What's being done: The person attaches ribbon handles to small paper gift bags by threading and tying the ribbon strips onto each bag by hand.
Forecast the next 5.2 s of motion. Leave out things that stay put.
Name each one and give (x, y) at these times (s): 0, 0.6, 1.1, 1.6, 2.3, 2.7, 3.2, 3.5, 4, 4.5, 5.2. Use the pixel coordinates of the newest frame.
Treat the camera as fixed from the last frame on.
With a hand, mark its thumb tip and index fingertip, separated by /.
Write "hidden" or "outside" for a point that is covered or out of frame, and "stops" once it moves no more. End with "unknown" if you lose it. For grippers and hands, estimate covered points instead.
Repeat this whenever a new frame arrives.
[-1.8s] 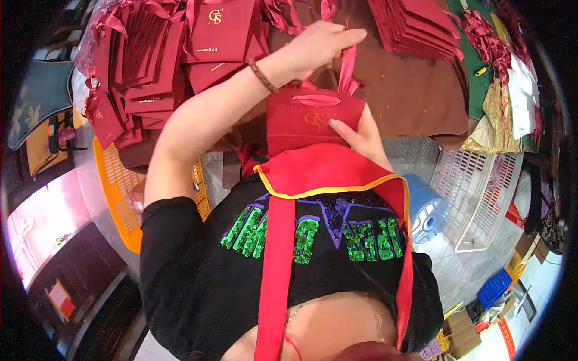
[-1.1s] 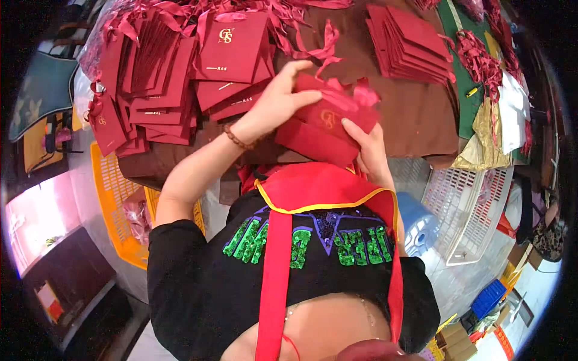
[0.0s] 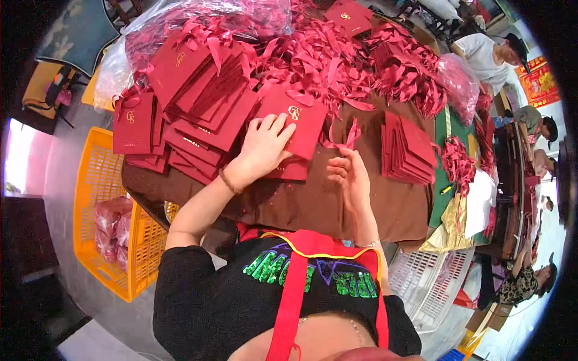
red paper gift bag: (291, 122) (290, 116) (273, 107) (274, 100) (269, 100) stops
red paper gift bag: (418, 143) (418, 143) (418, 143) (418, 143) (418, 143) (407, 136) (406, 125) (415, 128) (342, 194) (339, 193) (337, 196)
red satin ribbon strip: (350, 137) (350, 137) (350, 137) (350, 137) (350, 137) (350, 137) (350, 137) (350, 137) (350, 137) (353, 126) (335, 185)
left hand: (287, 152)/(294, 123) (290, 179)/(288, 141) (278, 164)/(279, 128) (276, 158)/(279, 125) (352, 162)/(350, 138) (395, 140)/(387, 123) (387, 133)/(383, 110) (392, 135)/(387, 111) (342, 181)/(340, 165) (344, 131)/(340, 127) (331, 160)/(322, 160)
right hand: (354, 154)/(340, 148) (300, 139)/(309, 122) (282, 127)/(297, 110) (289, 115)/(296, 98) (455, 163)/(457, 157) (417, 150)/(414, 145) (407, 145)/(421, 136) (413, 146)/(427, 140) (368, 198)/(378, 187) (357, 189)/(365, 176) (354, 191)/(363, 178)

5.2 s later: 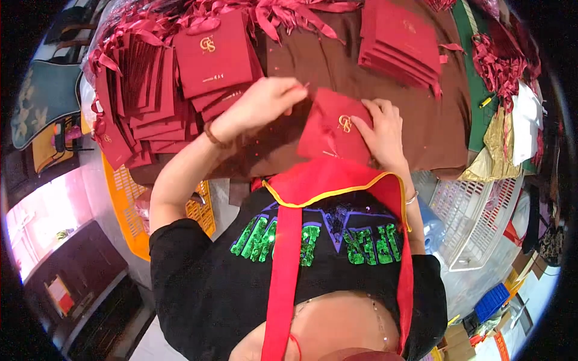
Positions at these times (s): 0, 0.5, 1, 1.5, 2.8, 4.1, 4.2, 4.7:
red paper gift bag: (340, 128) (343, 128) (331, 135) (329, 136) (332, 136) (322, 136) (321, 137) (329, 132)
red satin ribbon strip: (321, 122) (281, 116) (262, 124) (265, 120) (272, 118) (291, 153) (291, 156) (315, 147)
left hand: (305, 92)/(299, 95) (333, 158)/(343, 150) (327, 100)/(328, 95) (329, 102)/(330, 97) (350, 116)/(351, 108) (345, 120)/(339, 121) (347, 120)/(341, 122) (330, 62)/(326, 57)
right hand: (357, 119)/(366, 101) (384, 114)/(379, 103) (370, 120)/(368, 108) (362, 126)/(366, 114) (365, 117)/(358, 118) (354, 131)/(355, 121) (354, 131)/(356, 122) (364, 128)/(366, 119)

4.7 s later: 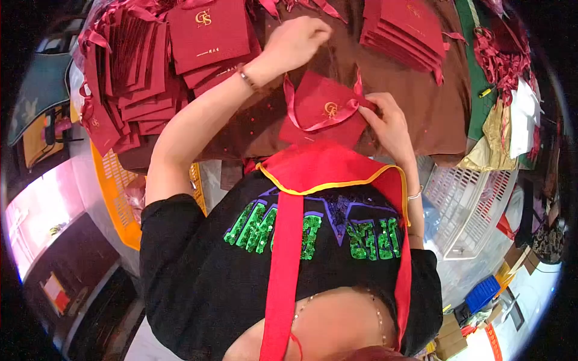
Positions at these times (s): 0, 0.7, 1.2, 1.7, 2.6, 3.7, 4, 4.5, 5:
red paper gift bag: (325, 113) (323, 112) (325, 113) (327, 115) (330, 121) (310, 118) (317, 119) (321, 119) (336, 89)
red satin ribbon strip: (312, 127) (311, 129) (320, 122) (327, 118) (332, 114) (315, 115) (324, 122) (344, 81) (345, 42)
left hand: (328, 40)/(324, 35) (297, 78)/(297, 69) (314, 86)/(314, 81) (318, 88)/(317, 87) (320, 93)/(319, 89) (343, 57)/(340, 67) (348, 70)/(338, 80) (326, 17)/(336, 20) (313, 82)/(312, 77)
right hand: (363, 108)/(365, 99) (336, 85)/(340, 81) (338, 85)/(332, 82) (337, 89)/(331, 83) (334, 92)/(331, 83) (318, 109)/(320, 100) (344, 106)/(354, 71) (349, 122)/(355, 96) (398, 79)/(389, 73)

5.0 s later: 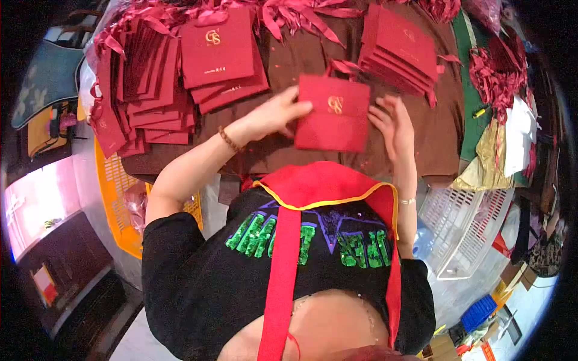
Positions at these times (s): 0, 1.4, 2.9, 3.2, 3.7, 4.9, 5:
red paper gift bag: (332, 113) (327, 143) (330, 143) (330, 144) (317, 148) (325, 137) (325, 139)
red satin ribbon strip: (343, 68) (348, 91) (350, 93) (354, 95) (345, 94) (370, 98) (366, 97)
red satin ribbon strip: hidden (305, 64) (295, 83) (294, 84) (310, 109) (320, 96) (310, 93)
left hand: (311, 106)/(311, 100) (339, 117)/(338, 111) (345, 128)/(341, 123) (346, 132)/(343, 127) (338, 115)/(333, 115) (295, 89)/(300, 84) (282, 78)/(288, 73)
right hand: (392, 103)/(384, 97) (353, 132)/(354, 118) (353, 134)/(355, 125) (351, 137)/(354, 131) (343, 138)/(347, 126) (340, 101)/(337, 90) (340, 107)/(338, 97)

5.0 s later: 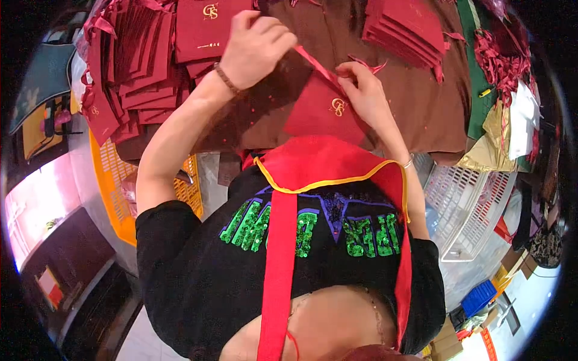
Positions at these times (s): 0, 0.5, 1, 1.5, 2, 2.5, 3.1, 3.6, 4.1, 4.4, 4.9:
red paper gift bag: (330, 110) (333, 110) (334, 112) (334, 118) (335, 119) (321, 119) (318, 119) (316, 118) (319, 118) (314, 121) (321, 98)
red satin ribbon strip: (372, 67) (372, 66) (372, 67) (369, 68) (368, 69) (359, 75) (354, 80) (357, 80) (348, 87) (317, 87) (325, 52)
red satin ribbon strip: (313, 61) (293, 91) (311, 100) (341, 106) (343, 108) (305, 114) (306, 111) (313, 110) (310, 114) (340, 68) (346, 66)
left hand: (284, 45)/(290, 40) (248, 95)/(250, 87) (267, 55)/(288, 50) (326, 84)/(323, 79) (328, 86)/(323, 86) (319, 72)/(315, 73) (323, 83)/(321, 85) (345, 60)/(344, 70) (350, 68)/(341, 77) (349, 26)/(342, 36) (306, 104)/(277, 42)
right hand: (344, 77)/(342, 67) (344, 88)/(345, 77) (343, 88)/(341, 80) (343, 88)/(336, 82) (340, 89)/(334, 82) (329, 100)/(333, 85) (324, 111)/(325, 97) (326, 106)/(328, 94) (335, 126)/(364, 79) (330, 131)/(351, 77) (357, 75)/(357, 63)

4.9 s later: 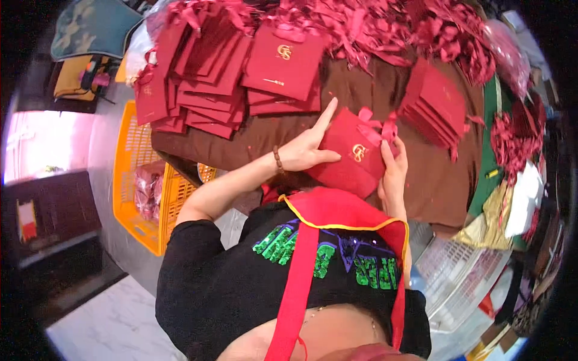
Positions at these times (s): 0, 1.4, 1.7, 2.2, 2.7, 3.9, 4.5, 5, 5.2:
red paper gift bag: (350, 155) (278, 51) stops
red paper gift bag: (443, 97) (443, 97) (439, 95) (370, 151) (368, 149) (353, 166) (352, 170) stops
red satin ribbon strip: (379, 134) (287, 22) stops
red satin ribbon strip: hidden hidden hidden hidden hidden (390, 76) (355, 103) stops
left hand: (339, 157)/(331, 97) (399, 86)/(390, 72) (404, 111)/(410, 98) (367, 114)/(376, 108) (344, 75)/(356, 71) (379, 58)/(388, 60) (364, 145)/(365, 143) (357, 143)/(354, 141) (360, 144)/(359, 142)
right hand: (386, 143)/(388, 132) (458, 123)/(464, 119) (454, 131)/(465, 124) (384, 196)/(387, 181) (386, 140)/(398, 127) (375, 156)/(378, 148) (376, 160)/(380, 152) (383, 165)/(382, 162) (386, 159)/(380, 162)

